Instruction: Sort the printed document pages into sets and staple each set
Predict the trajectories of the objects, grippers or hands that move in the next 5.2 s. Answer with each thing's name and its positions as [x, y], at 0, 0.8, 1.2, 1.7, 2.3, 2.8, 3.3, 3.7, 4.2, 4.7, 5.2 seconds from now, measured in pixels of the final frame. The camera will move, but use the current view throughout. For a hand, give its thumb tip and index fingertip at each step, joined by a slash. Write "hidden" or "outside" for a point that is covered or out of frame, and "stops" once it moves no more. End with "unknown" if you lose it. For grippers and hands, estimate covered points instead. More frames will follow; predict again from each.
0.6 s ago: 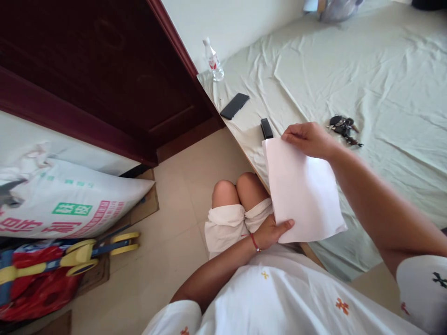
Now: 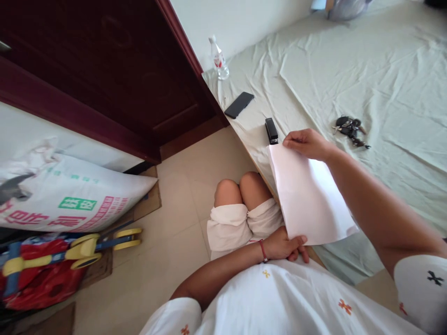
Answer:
stack of white paper sheets: [308, 195] [311, 185] [308, 180] [305, 177] [305, 177] [311, 194] [309, 201] [311, 191] [311, 184] [308, 178] [305, 177]
left hand: [309, 236]/[304, 256] [274, 150]/[268, 147] [270, 148]/[263, 141] [268, 141]/[268, 129] [265, 145]/[278, 136] [275, 150]/[271, 153] unknown
right hand: [282, 144]/[285, 149] [282, 144]/[282, 150] [282, 141]/[281, 147] [282, 137]/[281, 143] [281, 137]/[281, 143] [284, 149]/[282, 156] [314, 150]/[314, 151] [324, 161]/[318, 159] [327, 158]/[323, 158] [325, 159]/[326, 161] [324, 157]/[326, 161]

